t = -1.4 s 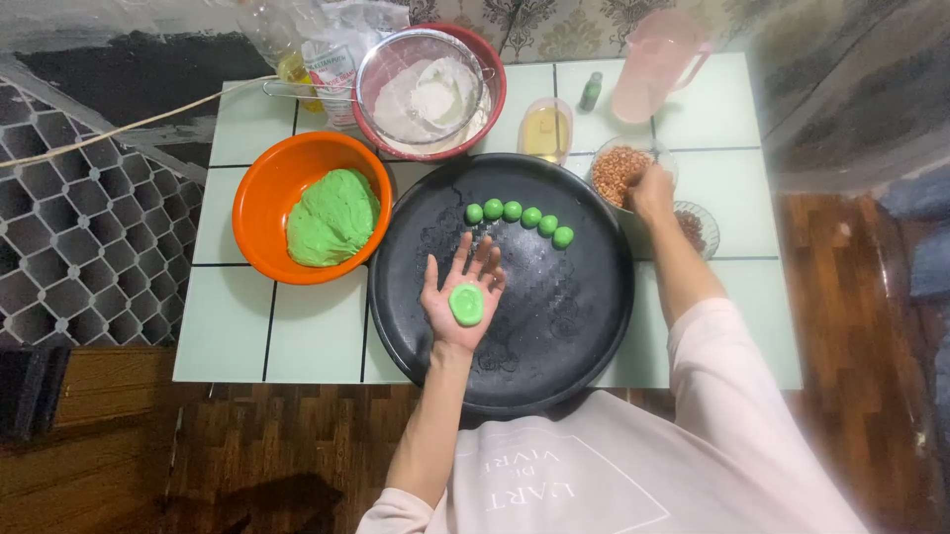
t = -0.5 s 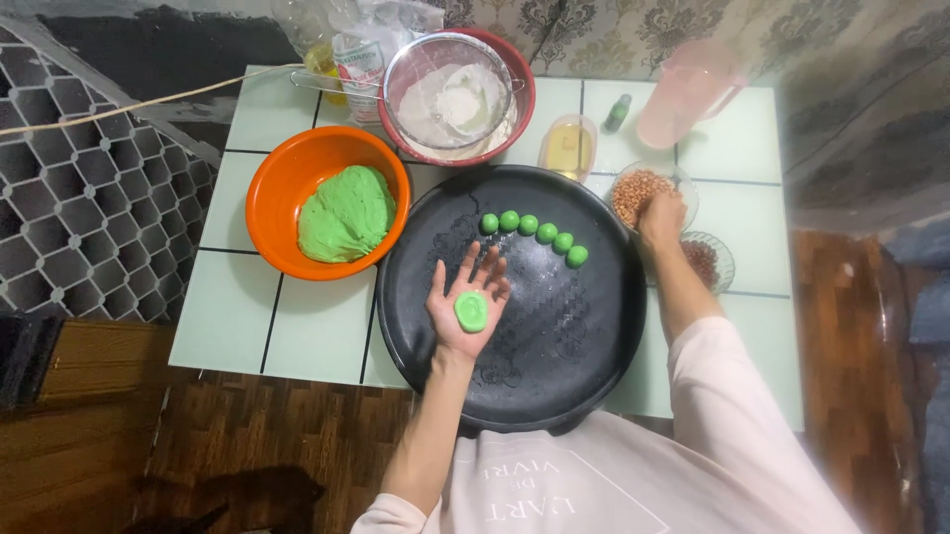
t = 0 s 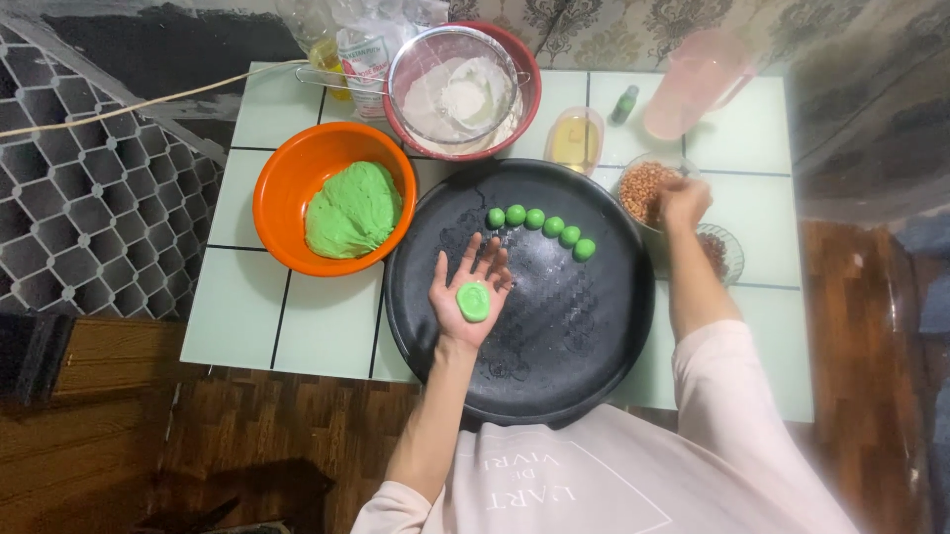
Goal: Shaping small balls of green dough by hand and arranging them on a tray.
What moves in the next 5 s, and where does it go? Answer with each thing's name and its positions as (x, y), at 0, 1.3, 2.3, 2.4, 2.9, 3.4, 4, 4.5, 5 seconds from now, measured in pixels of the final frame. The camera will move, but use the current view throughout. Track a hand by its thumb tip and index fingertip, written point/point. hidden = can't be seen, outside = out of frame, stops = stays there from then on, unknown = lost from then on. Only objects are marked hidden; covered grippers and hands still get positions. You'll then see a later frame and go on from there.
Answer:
small piece of green dough: (473, 301) (498, 308) (504, 311) (504, 313) (501, 310) (502, 309) (498, 311) (494, 316) (493, 319)
left hand: (439, 252)/(476, 237) (466, 246)/(516, 229) (474, 250)/(523, 232) (473, 252)/(525, 234) (473, 250)/(525, 234) (460, 247)/(522, 227) (469, 249)/(528, 233) (468, 250)/(534, 241) (479, 256)/(550, 253)
right hand: (660, 192)/(662, 187) (502, 299)/(494, 284) (520, 311)/(498, 308) (527, 312)/(500, 307) (507, 318)/(492, 315) (503, 327)/(504, 285) (510, 322)/(497, 301) (522, 334)/(499, 320) (536, 341)/(491, 325)

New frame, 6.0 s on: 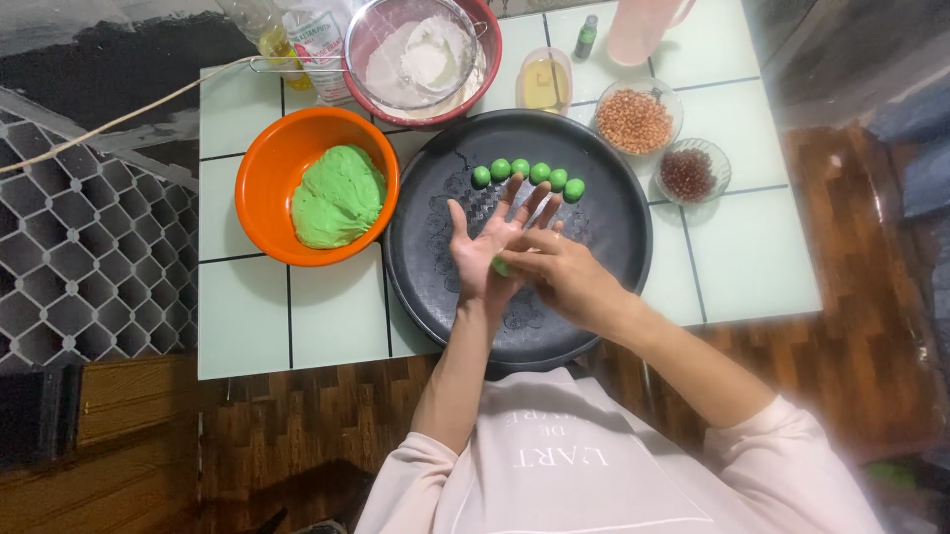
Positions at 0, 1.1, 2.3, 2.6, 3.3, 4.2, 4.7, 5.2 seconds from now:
small piece of green dough: (502, 266) (502, 267) (493, 282) (496, 285) (498, 278) (493, 272) (497, 273) (503, 270)
left hand: (442, 204)/(515, 177) (448, 211)/(511, 190) (442, 222)/(505, 203) (442, 225)/(515, 205) (445, 218)/(510, 198) (445, 214)/(502, 192) (453, 208)/(518, 188) (451, 213)/(505, 186)
right hand: (522, 272)/(495, 258) (520, 269)/(495, 254) (517, 287)/(486, 282) (513, 281)/(493, 275) (518, 277)/(501, 276) (506, 269)/(496, 267) (512, 264)/(495, 262) (509, 270)/(499, 249)

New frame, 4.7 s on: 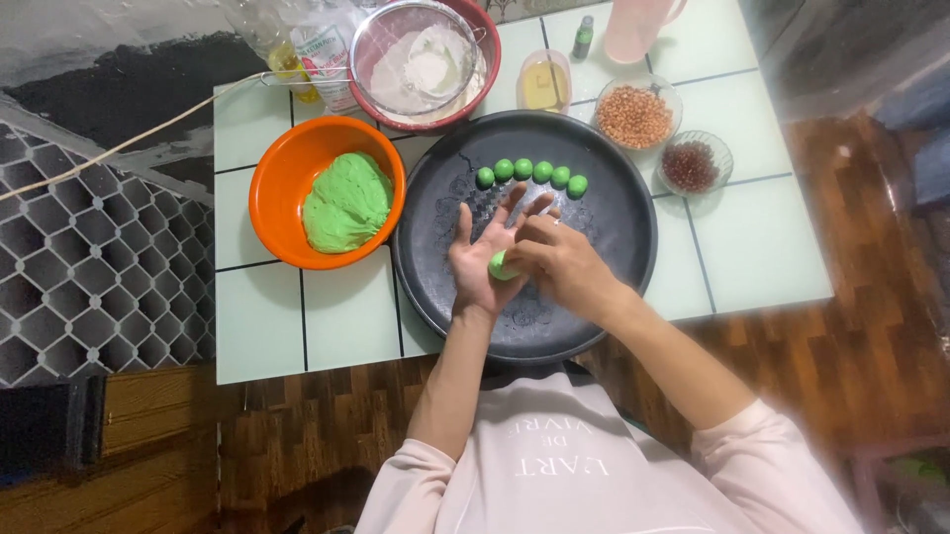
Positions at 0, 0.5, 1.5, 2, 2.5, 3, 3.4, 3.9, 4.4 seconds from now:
small piece of green dough: (502, 266) (508, 262) (492, 269) (480, 267) (484, 263) (484, 258) (485, 261) (477, 260) (471, 252)
left hand: (457, 205)/(520, 183) (456, 209)/(507, 182) (442, 212)/(498, 190) (431, 215)/(482, 186) (444, 219)/(479, 185) (422, 212)/(468, 184) (430, 210)/(476, 185) (432, 204)/(477, 181) (419, 202)/(464, 174)
right hand: (517, 257)/(500, 255) (513, 262)/(503, 242) (518, 265)/(489, 263) (505, 261)/(484, 263) (503, 265)/(483, 254) (507, 254)/(490, 251) (500, 258)/(480, 239) (497, 270)/(469, 260) (499, 271)/(472, 267)

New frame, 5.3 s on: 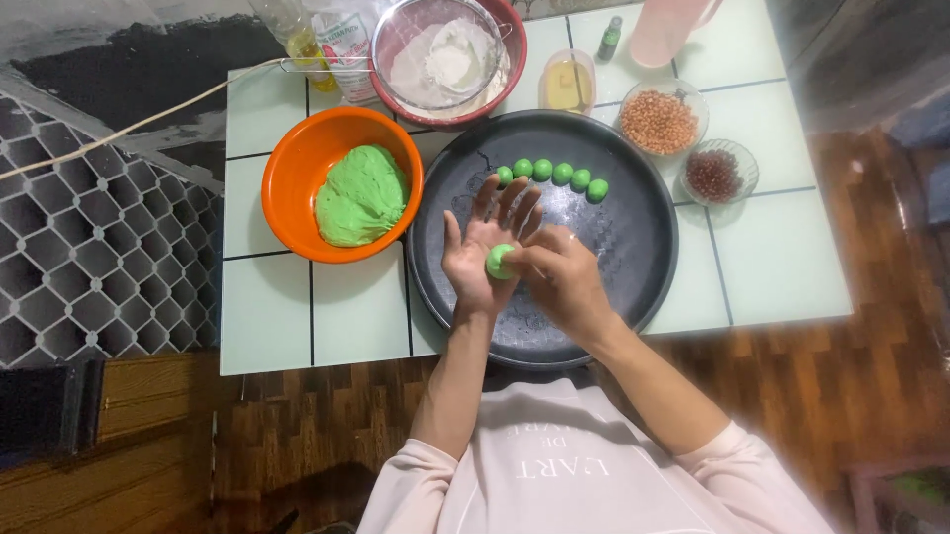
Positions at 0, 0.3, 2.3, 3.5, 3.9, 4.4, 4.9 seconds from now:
left hand: (442, 213)/(490, 178) (439, 208)/(488, 175) (485, 222)/(535, 188) (481, 213)/(533, 175) (460, 217)/(522, 172) (431, 212)/(493, 157) (458, 216)/(518, 166)
right hand: (515, 258)/(506, 256) (519, 256)/(506, 251) (508, 232)/(525, 149) (510, 226)/(526, 154) (510, 231)/(526, 155) (482, 277)/(498, 196) (479, 266)/(492, 184)

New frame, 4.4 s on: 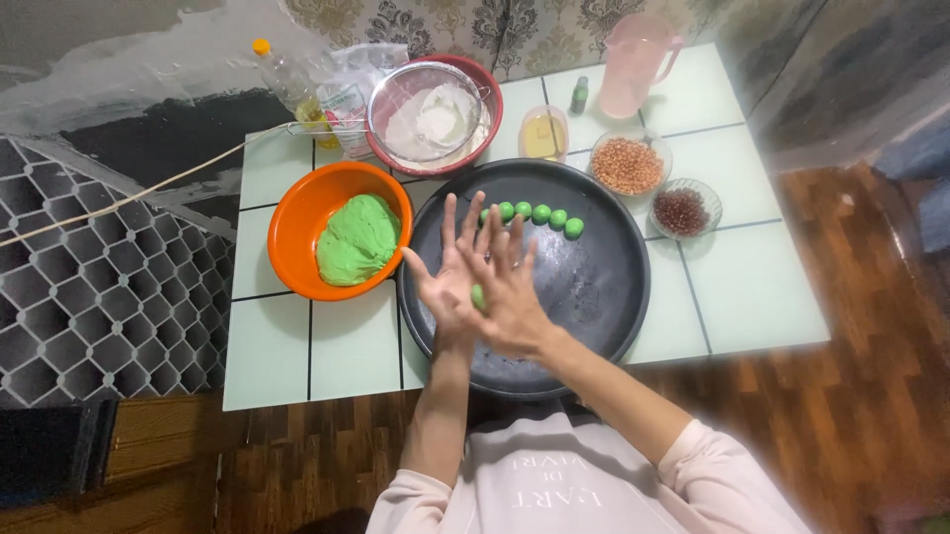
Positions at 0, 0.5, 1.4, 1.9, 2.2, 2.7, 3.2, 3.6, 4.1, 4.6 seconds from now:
left hand: (403, 245)/(462, 196) (429, 248)/(484, 203) (444, 258)/(502, 223) (438, 260)/(498, 223) (475, 258)/(483, 220) (443, 261)/(501, 220) (417, 257)/(475, 211) (419, 259)/(476, 210) (413, 251)/(465, 204) (432, 245)/(481, 205)
right hand: (447, 301)/(457, 229) (446, 291)/(454, 219) (470, 275)/(478, 208) (478, 266)/(490, 204) (468, 288)/(474, 219) (469, 267)/(481, 202) (474, 263)/(488, 199) (468, 278)/(480, 212) (453, 304)/(457, 238) (455, 301)/(459, 235)

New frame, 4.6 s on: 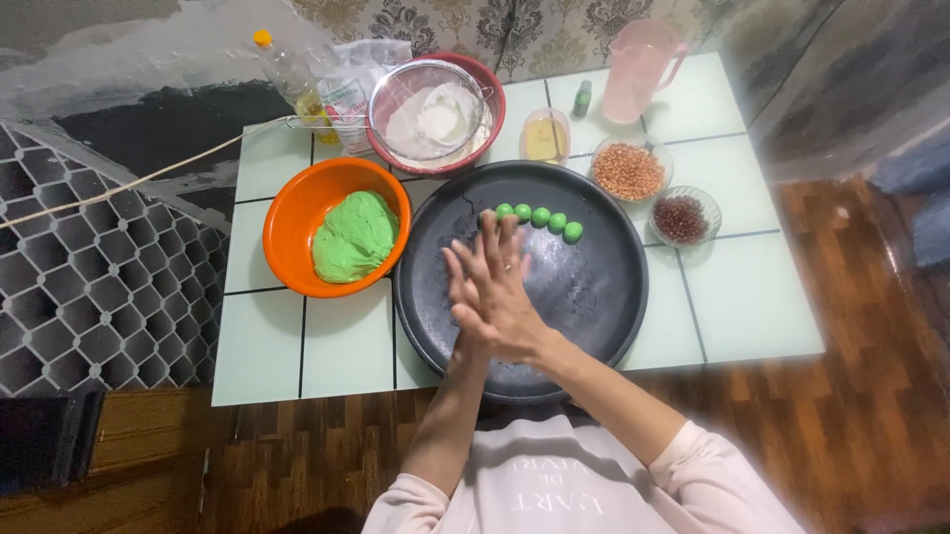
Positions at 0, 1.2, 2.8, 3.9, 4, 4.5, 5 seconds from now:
left hand: (429, 247)/(479, 209) (434, 246)/(491, 202) (484, 237)/(497, 213) (403, 250)/(458, 200) (418, 254)/(471, 207) (439, 279)/(486, 223) (432, 253)/(488, 212)
right hand: (450, 305)/(457, 239) (470, 290)/(476, 226) (448, 286)/(449, 223) (439, 308)/(443, 238) (430, 318)/(431, 245) (449, 279)/(455, 216) (455, 261)/(463, 200)

